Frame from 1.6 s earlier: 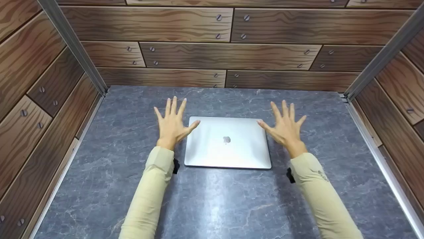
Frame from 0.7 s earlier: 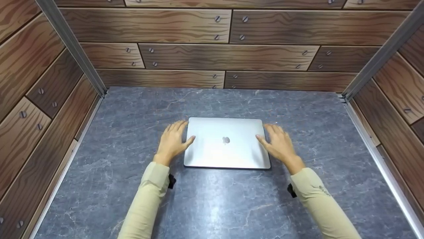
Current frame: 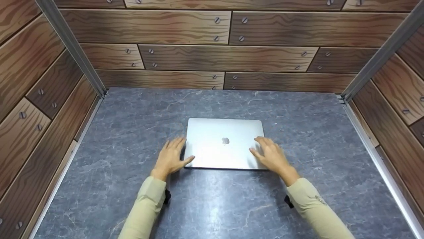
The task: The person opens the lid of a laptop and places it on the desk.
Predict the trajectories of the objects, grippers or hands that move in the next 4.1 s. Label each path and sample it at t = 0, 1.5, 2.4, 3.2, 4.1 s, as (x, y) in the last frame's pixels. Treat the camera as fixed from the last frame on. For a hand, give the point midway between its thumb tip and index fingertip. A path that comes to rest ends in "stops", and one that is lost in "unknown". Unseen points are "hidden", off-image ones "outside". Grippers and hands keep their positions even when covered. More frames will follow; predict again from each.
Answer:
left hand: (197, 150) (196, 159) stops
right hand: (257, 146) (242, 163) (242, 163) (243, 161) (244, 157)

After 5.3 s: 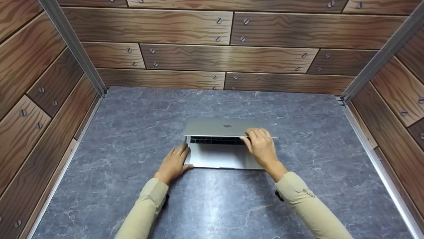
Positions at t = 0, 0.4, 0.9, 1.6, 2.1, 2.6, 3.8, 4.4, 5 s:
silver laptop: (227, 141) (228, 142) (227, 141) (227, 138) (227, 138) (227, 140) (227, 136) (227, 134) (227, 130)
right hand: (249, 138) (249, 133) (249, 124) (250, 115) (251, 118) (252, 124) (249, 118) (248, 110) (248, 103)

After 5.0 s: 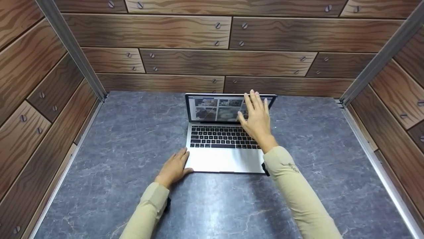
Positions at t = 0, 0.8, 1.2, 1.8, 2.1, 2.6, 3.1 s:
right hand: (248, 107) (247, 101) (246, 98) unknown

